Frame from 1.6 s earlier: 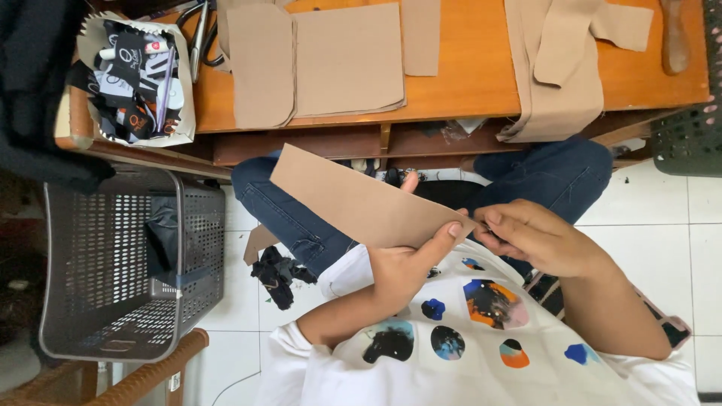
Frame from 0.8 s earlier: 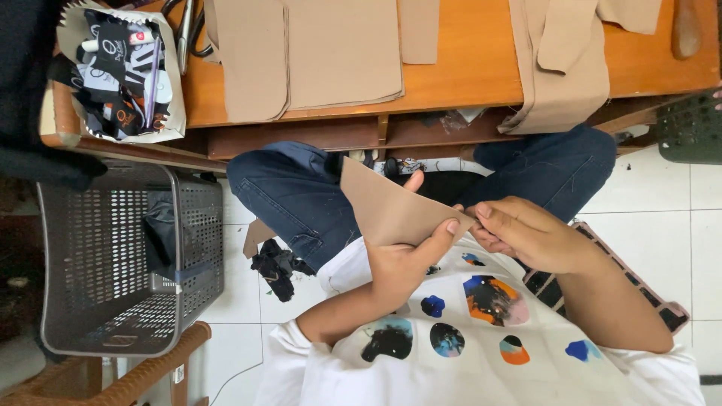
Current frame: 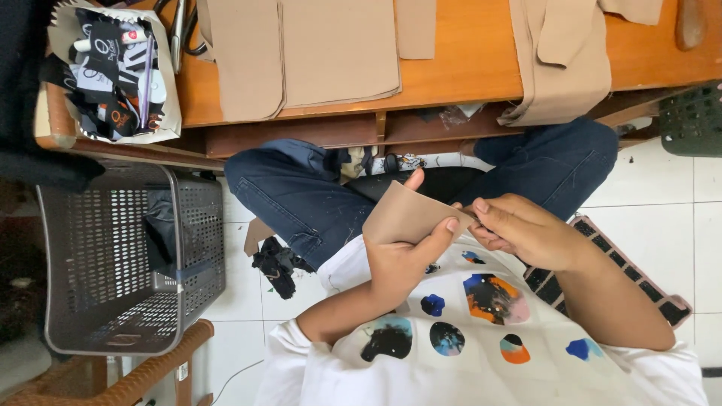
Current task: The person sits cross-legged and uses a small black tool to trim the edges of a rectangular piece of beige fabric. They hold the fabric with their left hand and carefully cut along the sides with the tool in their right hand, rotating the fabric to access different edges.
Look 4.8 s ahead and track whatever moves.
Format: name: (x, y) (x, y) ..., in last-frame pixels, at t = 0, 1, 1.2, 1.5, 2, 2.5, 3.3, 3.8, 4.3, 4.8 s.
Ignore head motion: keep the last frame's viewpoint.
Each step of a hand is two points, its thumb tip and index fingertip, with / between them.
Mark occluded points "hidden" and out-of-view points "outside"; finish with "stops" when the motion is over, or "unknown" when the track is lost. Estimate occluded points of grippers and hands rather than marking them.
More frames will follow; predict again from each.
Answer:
beige fabric strip: (408, 217) (408, 214) (407, 213) (408, 214) (411, 214) (407, 213) (401, 208) (397, 206) (393, 206) (405, 210)

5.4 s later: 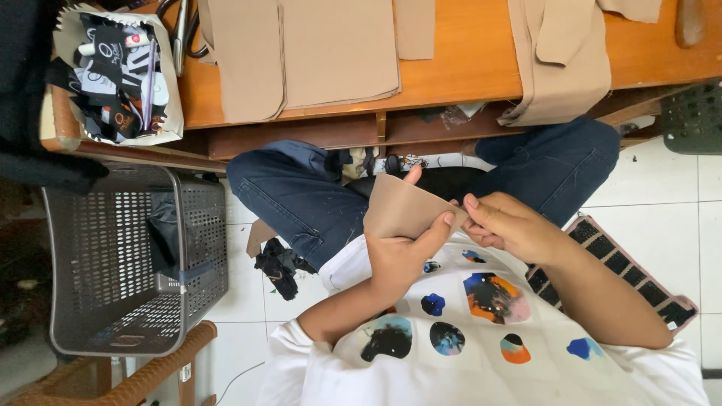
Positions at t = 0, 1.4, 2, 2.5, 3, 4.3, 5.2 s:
small black thread snips: (463, 206) (460, 206) (459, 206) (459, 207) (464, 207) (474, 256) (475, 256)
left hand: (454, 219)/(417, 168) (448, 215)/(427, 182) (446, 217)/(426, 190) (448, 215)/(431, 192) (452, 216)/(435, 196) (456, 242)/(457, 213) (458, 239)/(457, 222)
right hand: (465, 195)/(488, 236) (463, 195)/(487, 238) (461, 195)/(485, 238) (460, 196)/(486, 238) (467, 191)/(487, 234) (471, 233)/(455, 267) (469, 228)/(474, 270)

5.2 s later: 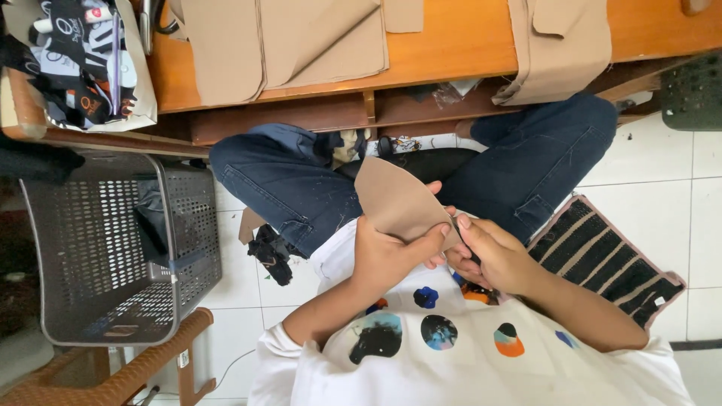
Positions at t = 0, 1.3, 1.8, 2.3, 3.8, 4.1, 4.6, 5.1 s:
left hand: (447, 228)/(445, 210) (447, 226)/(443, 192) (449, 230)/(444, 193) (458, 230)/(453, 201) (461, 229)/(459, 195) (459, 226)/(457, 191) (452, 228)/(449, 183) (450, 226)/(449, 189)

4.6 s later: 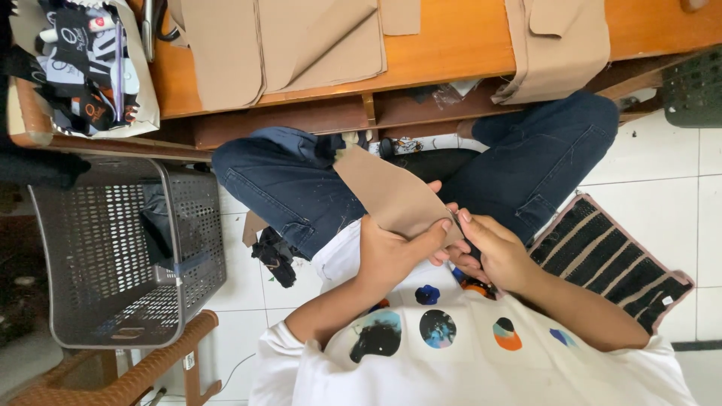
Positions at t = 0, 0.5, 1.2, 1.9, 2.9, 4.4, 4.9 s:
beige fabric strip: (398, 200) (403, 203) (405, 206) (408, 207) (410, 208) stops
left hand: (448, 228)/(445, 184) (446, 226)/(445, 189) (451, 229)/(447, 198) (450, 227)/(447, 200) (449, 234)/(446, 207) (455, 241)/(452, 207) (459, 237)/(455, 193)
right hand: (461, 206)/(463, 254) (459, 206)/(464, 252) (456, 203)/(462, 253) (458, 204)/(464, 252) (458, 201)/(465, 250) (455, 200)/(447, 251) (458, 200)/(450, 243)

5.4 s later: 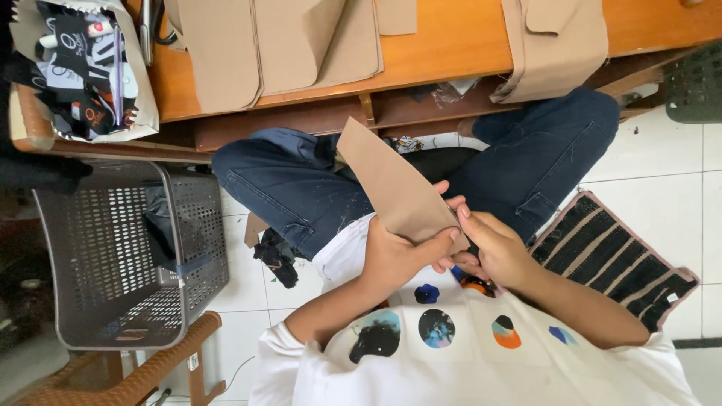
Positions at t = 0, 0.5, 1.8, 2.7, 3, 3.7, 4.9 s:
beige fabric strip: (404, 196) (403, 198) (418, 210) stops
small black thread snips: (468, 239) (468, 239) (469, 238) (476, 225) (466, 231) (464, 228) (456, 211)
left hand: (454, 235)/(449, 188) (456, 238)/(451, 190) (455, 229)/(455, 196) (440, 219)/(432, 209) (448, 216)/(440, 204) stops
right hand: (459, 202)/(454, 242) (458, 199)/(451, 249) (462, 203)/(455, 239) (484, 194)/(471, 239) (470, 202)/(459, 247) stops

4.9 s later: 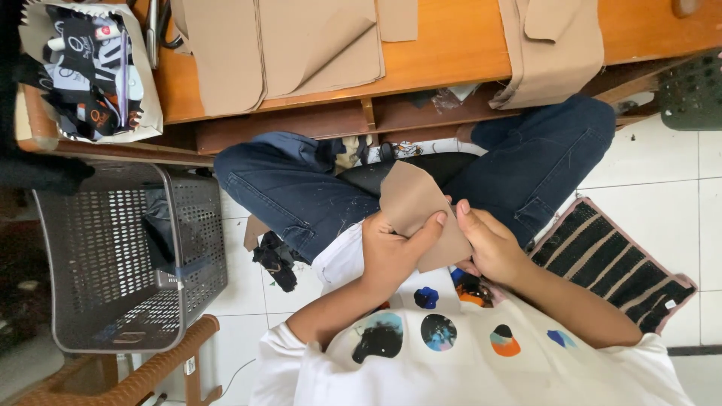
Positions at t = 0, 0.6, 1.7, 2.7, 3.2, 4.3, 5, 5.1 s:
left hand: (445, 215)/(439, 202) (444, 216)/(438, 202) (445, 215)/(439, 203) (450, 217)/(442, 204) (450, 220)/(442, 208) (453, 221)/(443, 209) stops

